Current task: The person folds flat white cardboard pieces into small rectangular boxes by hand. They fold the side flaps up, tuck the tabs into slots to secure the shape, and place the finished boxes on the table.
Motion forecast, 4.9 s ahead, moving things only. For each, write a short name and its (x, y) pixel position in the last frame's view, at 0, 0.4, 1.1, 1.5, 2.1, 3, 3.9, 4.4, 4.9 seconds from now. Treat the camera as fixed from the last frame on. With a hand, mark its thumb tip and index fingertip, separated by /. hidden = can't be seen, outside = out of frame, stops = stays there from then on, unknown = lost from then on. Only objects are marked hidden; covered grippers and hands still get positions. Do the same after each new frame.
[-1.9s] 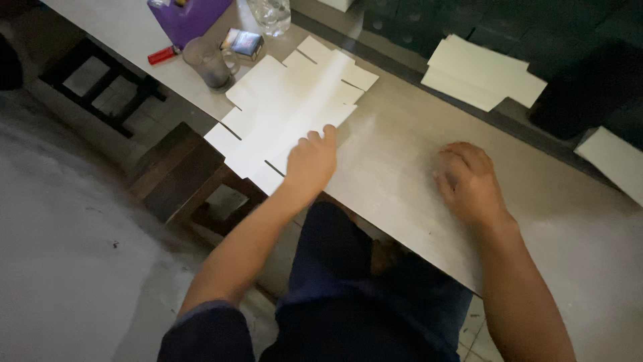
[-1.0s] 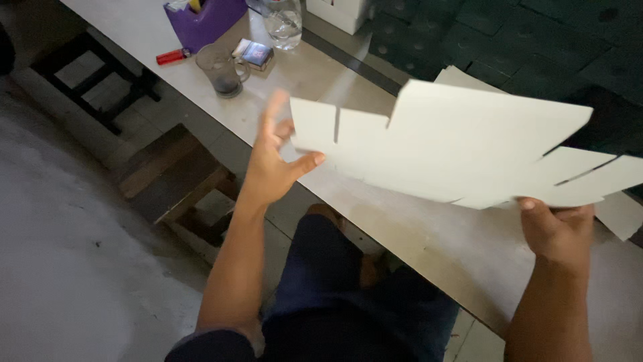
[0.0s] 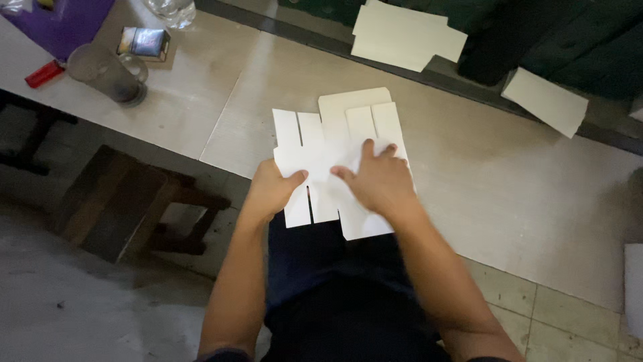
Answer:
white die-cut cardboard box blank: (354, 166) (366, 168) (361, 167) (360, 164) (339, 149) (332, 157) (373, 129) (376, 181) (374, 186)
left hand: (309, 173)/(300, 170) (305, 175)/(296, 171) (308, 175)/(300, 172) (292, 169)/(295, 161) (333, 143)/(321, 111) (281, 140)/(266, 115) (259, 171)/(248, 154) (288, 193)/(272, 155) (301, 198)/(320, 193)
right hand: (337, 167)/(370, 145) (452, 144)/(462, 132) (399, 166)/(408, 152) (445, 151)/(454, 140) (408, 156)/(422, 144) (412, 161)/(429, 147) (479, 162)/(488, 150) (468, 199)/(484, 171) (448, 211)/(435, 198)

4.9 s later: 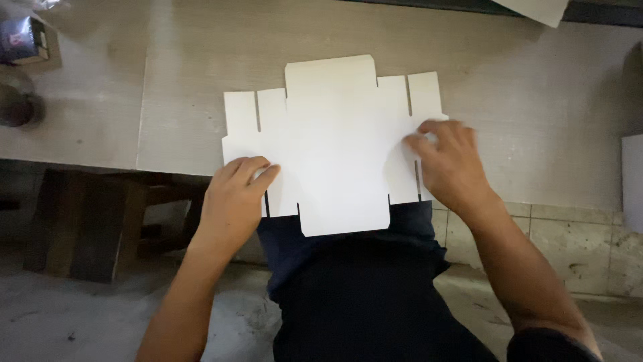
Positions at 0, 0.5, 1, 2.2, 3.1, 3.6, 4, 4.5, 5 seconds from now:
white die-cut cardboard box blank: (337, 146) (338, 146) (337, 144) (343, 143) (342, 136) (345, 132) (346, 131) (343, 119) (338, 105)
left hand: (259, 181)/(278, 170) (283, 198)/(286, 170) (277, 184)/(287, 178) (252, 187)/(263, 178) (259, 217)/(279, 165) (304, 207)/(321, 173) (299, 182)/(322, 160) (307, 145)/(301, 144) (304, 162)/(320, 147)
right hand: (424, 152)/(407, 141) (405, 196)/(399, 166) (406, 168)/(403, 165) (447, 187)/(430, 170) (413, 247)/(418, 162) (385, 213)/(367, 175) (388, 174)/(369, 162) (384, 134)/(405, 139) (377, 161)/(363, 153)

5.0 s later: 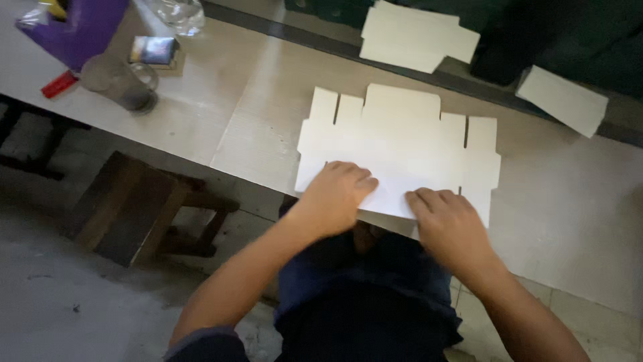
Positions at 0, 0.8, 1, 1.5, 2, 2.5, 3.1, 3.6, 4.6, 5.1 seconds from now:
white die-cut cardboard box blank: (399, 156) (398, 144) (396, 147) (396, 149) (397, 149) (397, 155) (382, 174) (387, 179) (306, 126) (301, 112)
left hand: (357, 196)/(373, 187) (380, 182)/(389, 156) (381, 184)/(396, 167) (370, 170)/(389, 168) (383, 165)/(383, 174) (382, 195)/(388, 178) (367, 235)/(372, 236) (369, 237)/(370, 237) (306, 193)/(307, 185) (331, 205)/(325, 184)
right hand: (423, 211)/(411, 201) (419, 185)/(420, 166) (420, 190)/(433, 155) (415, 173)/(410, 167) (411, 177)/(412, 179) (434, 191)/(422, 183) (433, 264)/(449, 217) (439, 270)/(453, 231) (348, 210)/(342, 194) (347, 199)/(340, 179)

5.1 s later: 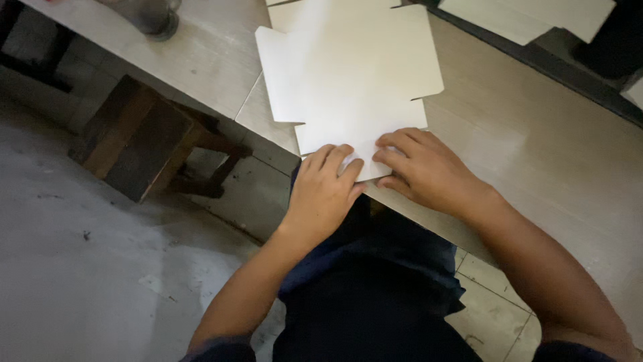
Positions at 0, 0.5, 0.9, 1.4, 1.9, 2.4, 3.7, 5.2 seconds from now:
white die-cut cardboard box blank: (349, 68) (348, 68) (349, 66) (353, 72) (349, 67) (370, 93) (411, 152) (452, 174)
left hand: (362, 187)/(360, 163) (361, 181)/(359, 165) (357, 175)/(360, 171) (359, 182)/(361, 180) (360, 184)/(361, 181) (359, 166)/(363, 156) (350, 207)/(352, 211) (384, 196)/(405, 191)
right hand: (381, 183)/(378, 158) (376, 176)/(375, 164) (380, 172)/(380, 162) (382, 173)/(382, 172) (385, 171)/(387, 172) (386, 162)/(387, 161) (437, 274)/(460, 210) (474, 248)/(473, 211)

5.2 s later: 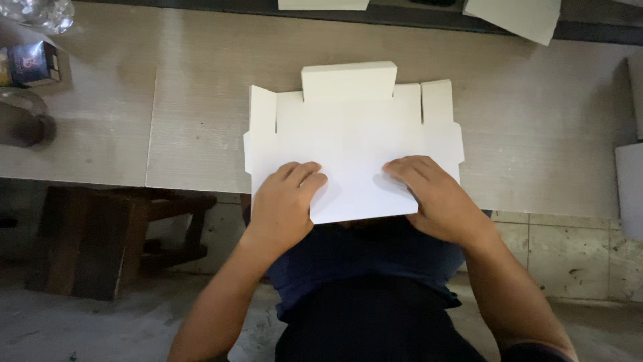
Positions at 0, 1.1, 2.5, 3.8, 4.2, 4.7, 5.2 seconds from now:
white die-cut cardboard box blank: (354, 148) (353, 124) (352, 122) (352, 113) (352, 115) (349, 112) (347, 111)
left hand: (308, 193)/(323, 181) (308, 170)/(312, 123) (348, 175)/(344, 132) (322, 173)/(341, 165) (336, 200)/(342, 194) (328, 141)/(334, 138) (329, 134)/(334, 139)
right hand: (402, 202)/(384, 172) (394, 156)/(393, 154) (380, 168)/(386, 128) (386, 166)/(377, 164) (385, 196)/(380, 198) (380, 135)/(374, 133) (377, 135)/(371, 133)

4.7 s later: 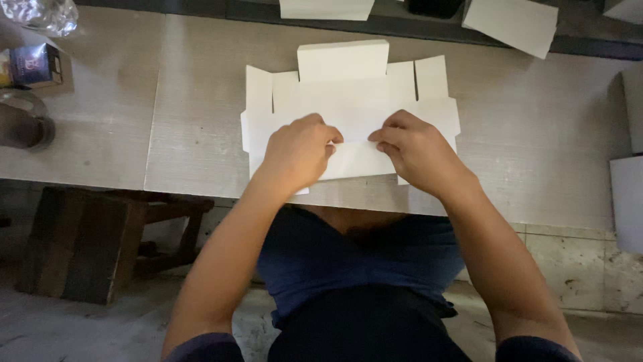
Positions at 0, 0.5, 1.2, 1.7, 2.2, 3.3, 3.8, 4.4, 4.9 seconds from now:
white die-cut cardboard box blank: (349, 119) (347, 118) (346, 121) (352, 144) (354, 157) (359, 166) (360, 160) (359, 164) (354, 168)
left hand: (328, 147)/(334, 144) (329, 140)/(334, 145) (282, 169)/(295, 150) (295, 212)/(299, 188) (289, 211)/(302, 189) (287, 225)/(300, 193) (266, 214)/(301, 181) (264, 175)/(268, 152) (262, 165)/(268, 143)
right hand: (380, 142)/(374, 140) (376, 142)/(370, 140) (378, 159)/(379, 155) (376, 244)/(387, 223) (410, 205)/(403, 178) (446, 229)/(436, 195) (457, 200)/(451, 189) (449, 189)/(444, 172) (461, 172)/(462, 153)

